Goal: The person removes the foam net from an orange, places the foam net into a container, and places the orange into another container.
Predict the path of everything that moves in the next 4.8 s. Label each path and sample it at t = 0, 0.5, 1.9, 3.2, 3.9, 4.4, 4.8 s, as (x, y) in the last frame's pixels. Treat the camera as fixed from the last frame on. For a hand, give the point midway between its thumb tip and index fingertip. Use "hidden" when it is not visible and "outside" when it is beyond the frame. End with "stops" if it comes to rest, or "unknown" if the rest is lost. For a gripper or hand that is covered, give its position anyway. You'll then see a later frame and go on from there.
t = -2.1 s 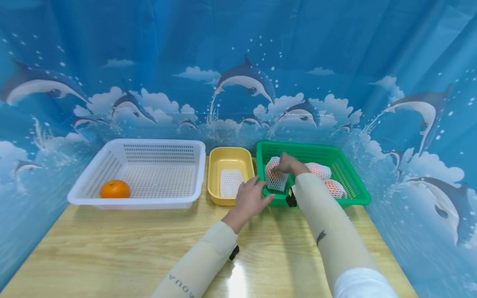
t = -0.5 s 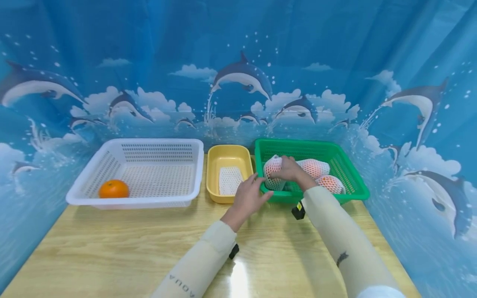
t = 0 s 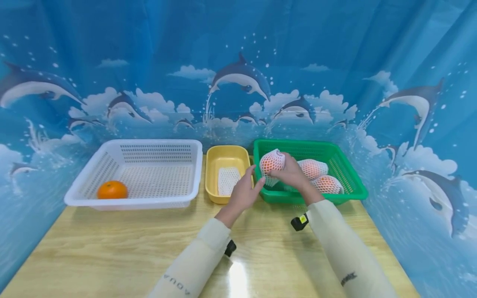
orange: (271, 164) (260, 164) (237, 192) (228, 193) (228, 212) (227, 223) (224, 226)
white foam net: (272, 166) (261, 164) (237, 192) (226, 191) (228, 215) (226, 225) (224, 226)
left hand: (259, 171) (251, 159) (234, 184) (223, 188) (225, 210) (226, 222) (223, 225)
right hand: (273, 162) (262, 161) (242, 185) (230, 191) (226, 214) (226, 224) (227, 223)

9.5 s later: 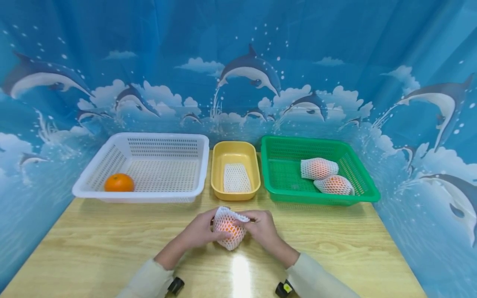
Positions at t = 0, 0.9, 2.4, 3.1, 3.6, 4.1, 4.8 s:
left hand: (230, 225) (226, 219) (227, 221) (226, 225) (222, 220) (228, 223) (221, 221)

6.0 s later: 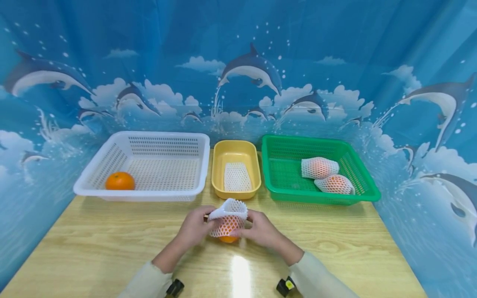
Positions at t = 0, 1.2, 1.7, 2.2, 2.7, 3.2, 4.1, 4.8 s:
white foam net: (228, 218) (228, 210) (229, 207) (228, 207) (232, 199) (235, 176) (228, 166) (228, 171)
right hand: (230, 223) (229, 220) (230, 219) (234, 215) (237, 210) (240, 190) (238, 167) (235, 172)

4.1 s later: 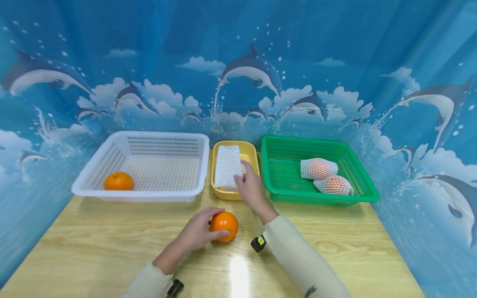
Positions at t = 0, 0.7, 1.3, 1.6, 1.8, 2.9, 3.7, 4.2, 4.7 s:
orange: (224, 227) (225, 227) (225, 227) (224, 227) (224, 227) (224, 229) (213, 242) (191, 219) (167, 179)
left hand: (226, 222) (226, 222) (226, 223) (226, 223) (226, 223) (225, 226) (213, 235) (185, 210) (165, 173)
right hand: (237, 167) (234, 172) (235, 171) (234, 168) (230, 166) (199, 174) stops

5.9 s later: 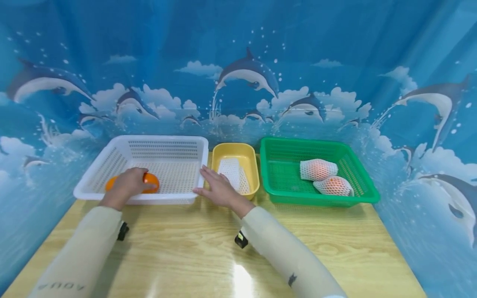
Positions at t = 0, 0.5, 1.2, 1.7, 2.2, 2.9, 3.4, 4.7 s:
left hand: (150, 180) (149, 180) (149, 175) (166, 164) (201, 169) (242, 176) (260, 179) (272, 184)

